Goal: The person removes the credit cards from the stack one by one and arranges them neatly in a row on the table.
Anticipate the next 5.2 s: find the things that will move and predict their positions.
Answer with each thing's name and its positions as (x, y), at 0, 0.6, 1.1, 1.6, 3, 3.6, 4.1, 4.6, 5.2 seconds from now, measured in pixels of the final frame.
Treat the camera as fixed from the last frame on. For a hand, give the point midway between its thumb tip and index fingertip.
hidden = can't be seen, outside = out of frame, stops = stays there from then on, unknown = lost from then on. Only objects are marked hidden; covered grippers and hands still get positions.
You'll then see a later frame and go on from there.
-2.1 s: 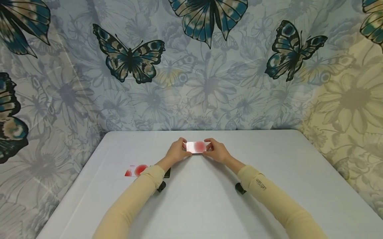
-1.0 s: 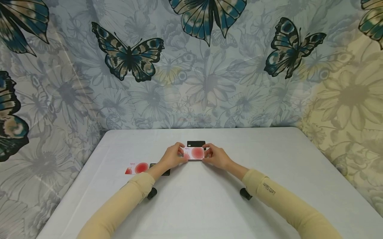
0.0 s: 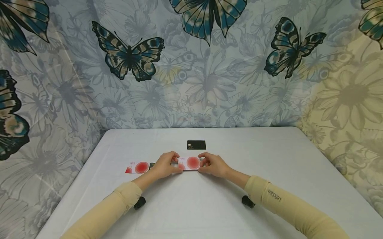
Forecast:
white card with red circles: (189, 163) (186, 166) (183, 168) stops
left hand: (186, 164) (182, 168) (180, 170) (178, 170) (178, 170) (181, 170) (186, 170) (191, 168) (195, 161)
right hand: (203, 164) (200, 167) (197, 170) (196, 170) (197, 170) (198, 170) (199, 171) (205, 170) (211, 165)

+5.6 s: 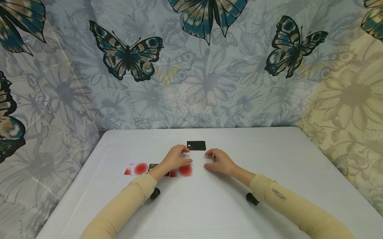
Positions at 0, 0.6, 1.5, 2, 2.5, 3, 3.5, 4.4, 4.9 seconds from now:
left hand: (195, 157) (194, 150) (194, 147) stops
right hand: (210, 161) (211, 152) (210, 146) stops

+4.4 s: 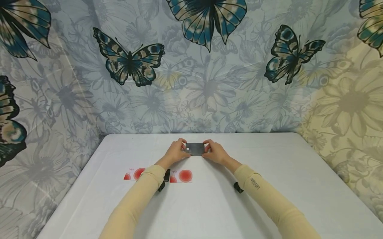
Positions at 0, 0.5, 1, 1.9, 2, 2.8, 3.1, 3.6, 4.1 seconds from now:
plain black chip card: (195, 149) (197, 150) (200, 154) (203, 163) (204, 165) (204, 172) stops
left hand: (193, 149) (195, 151) (198, 155) (201, 165) (201, 166) (200, 173) stops
right hand: (208, 149) (210, 151) (213, 154) (218, 164) (218, 166) (219, 173) stops

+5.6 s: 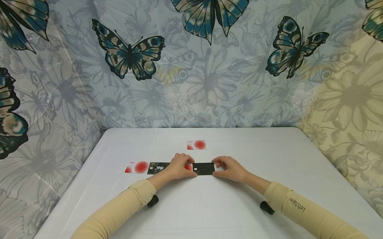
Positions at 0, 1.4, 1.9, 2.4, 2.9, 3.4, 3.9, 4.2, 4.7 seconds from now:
left hand: (200, 170) (195, 156) (193, 151) (192, 148) stops
right hand: (218, 169) (212, 159) (211, 152) (211, 147) stops

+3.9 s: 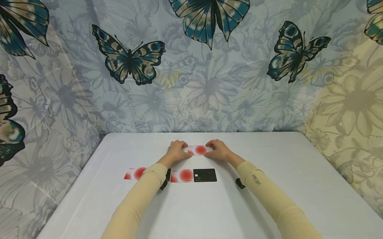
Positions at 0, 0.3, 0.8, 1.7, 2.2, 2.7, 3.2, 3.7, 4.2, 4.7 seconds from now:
white card with red circles: (197, 150) (197, 150) (197, 150) (197, 149) (194, 150) (195, 154) (198, 160) (200, 165) (202, 171) (203, 175)
left hand: (194, 152) (194, 152) (195, 151) (194, 150) (193, 151) (193, 155) (196, 161) (197, 167) (199, 172) (199, 177)
right hand: (211, 150) (210, 150) (211, 150) (209, 149) (208, 150) (209, 154) (212, 160) (214, 166) (216, 172) (217, 175)

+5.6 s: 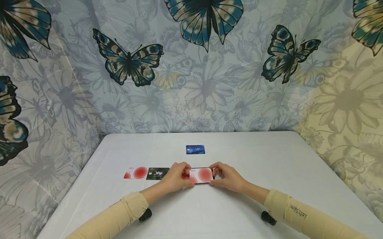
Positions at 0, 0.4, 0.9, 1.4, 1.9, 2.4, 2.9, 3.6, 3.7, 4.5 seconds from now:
white card with red circles: (201, 175) (204, 175) (211, 174) (219, 173) (223, 172) stops
left hand: (197, 178) (201, 178) (208, 177) (216, 175) (219, 174) stops
right hand: (215, 177) (218, 177) (225, 177) (232, 175) (237, 174) stops

